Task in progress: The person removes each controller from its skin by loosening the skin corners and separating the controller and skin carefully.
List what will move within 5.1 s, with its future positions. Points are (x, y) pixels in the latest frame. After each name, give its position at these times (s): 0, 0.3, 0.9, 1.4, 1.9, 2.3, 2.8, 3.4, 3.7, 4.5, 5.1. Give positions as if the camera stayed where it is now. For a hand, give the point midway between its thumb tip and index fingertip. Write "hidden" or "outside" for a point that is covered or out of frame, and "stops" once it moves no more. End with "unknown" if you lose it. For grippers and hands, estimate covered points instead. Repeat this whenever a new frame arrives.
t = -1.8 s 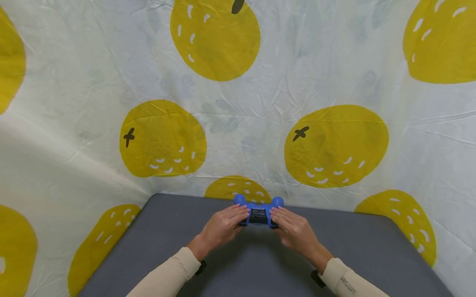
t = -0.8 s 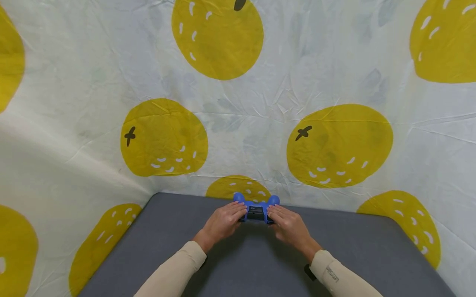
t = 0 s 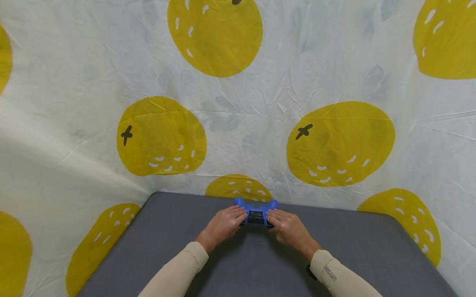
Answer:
blue silicone controller skin: (256, 209) (255, 212) (254, 217) (254, 217) (254, 216) (253, 216) (252, 217) (253, 217) (252, 216) stops
right hand: (274, 228) (273, 231) (272, 236) (271, 235) (270, 231) (266, 228) (264, 224) (266, 227) (264, 225) (264, 226) (267, 222)

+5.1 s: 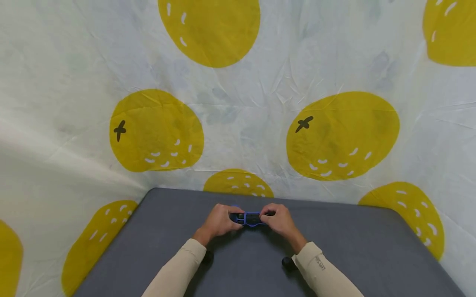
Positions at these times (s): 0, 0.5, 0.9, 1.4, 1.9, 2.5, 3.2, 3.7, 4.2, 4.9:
right hand: (266, 218) (264, 219) (266, 222) (269, 224) (265, 219) (267, 223) (272, 219) (277, 221) (271, 214) (269, 222)

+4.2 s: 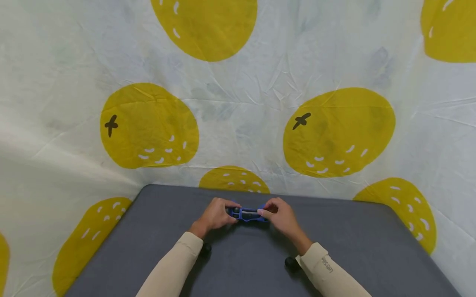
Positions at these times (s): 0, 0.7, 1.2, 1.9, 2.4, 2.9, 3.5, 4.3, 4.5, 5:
right hand: (267, 212) (265, 220) (266, 222) (266, 223) (267, 222) (277, 222) (276, 218) (264, 216) stops

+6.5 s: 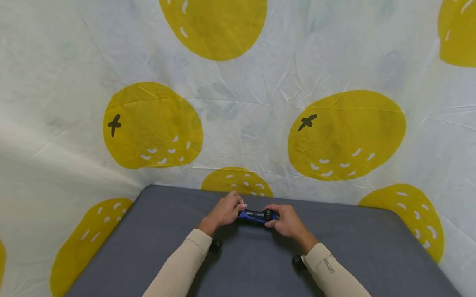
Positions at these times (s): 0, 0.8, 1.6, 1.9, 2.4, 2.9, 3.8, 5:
black game controller: (256, 215) (256, 215) (256, 216) (255, 215) (255, 215) (254, 216) (255, 215) (257, 203)
left hand: (250, 209) (250, 214) (253, 218) (249, 217) (240, 218) (235, 222) (250, 216) (250, 202)
right hand: (268, 219) (268, 219) (268, 219) (268, 219) (269, 219) (269, 220) (270, 216) (275, 203)

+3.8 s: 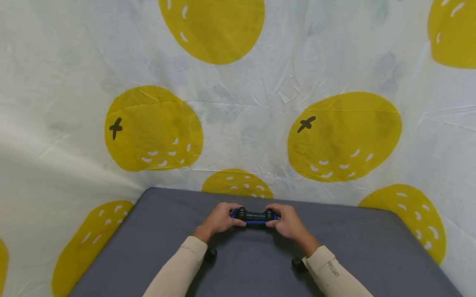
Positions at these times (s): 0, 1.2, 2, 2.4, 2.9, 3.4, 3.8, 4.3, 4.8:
black game controller: (255, 216) (257, 204) (260, 194) (260, 193) (260, 194) (261, 193) (262, 194) (260, 197) (260, 201)
blue silicone controller skin: (255, 222) (257, 212) (260, 201) (260, 200) (260, 200) (261, 200) (262, 200) (260, 203) (260, 206)
left hand: (251, 218) (250, 204) (252, 192) (252, 191) (252, 191) (253, 192) (252, 198) stops
right hand: (270, 218) (275, 204) (279, 194) stops

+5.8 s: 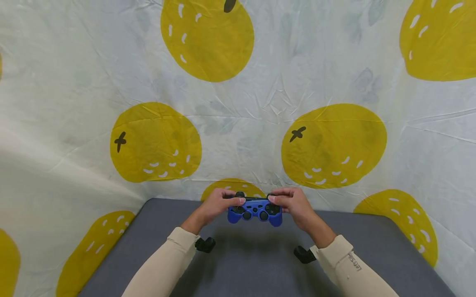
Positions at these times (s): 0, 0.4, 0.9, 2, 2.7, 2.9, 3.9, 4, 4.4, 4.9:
black game controller: (255, 206) (255, 206) (255, 205) (254, 201) (254, 204) (255, 206) (255, 216) (255, 217) (256, 224) (256, 235)
blue silicone controller skin: (255, 210) (255, 210) (255, 209) (254, 206) (254, 210) (255, 212) (255, 223) (255, 224) (256, 230) (256, 242)
left hand: (245, 205) (244, 204) (247, 202) (245, 199) (245, 202) (245, 203) (245, 214) (245, 216) (245, 221) (243, 230)
right hand: (274, 196) (274, 196) (277, 196) (278, 196) (280, 200) (279, 202) (281, 212) (281, 213) (282, 219) (282, 229)

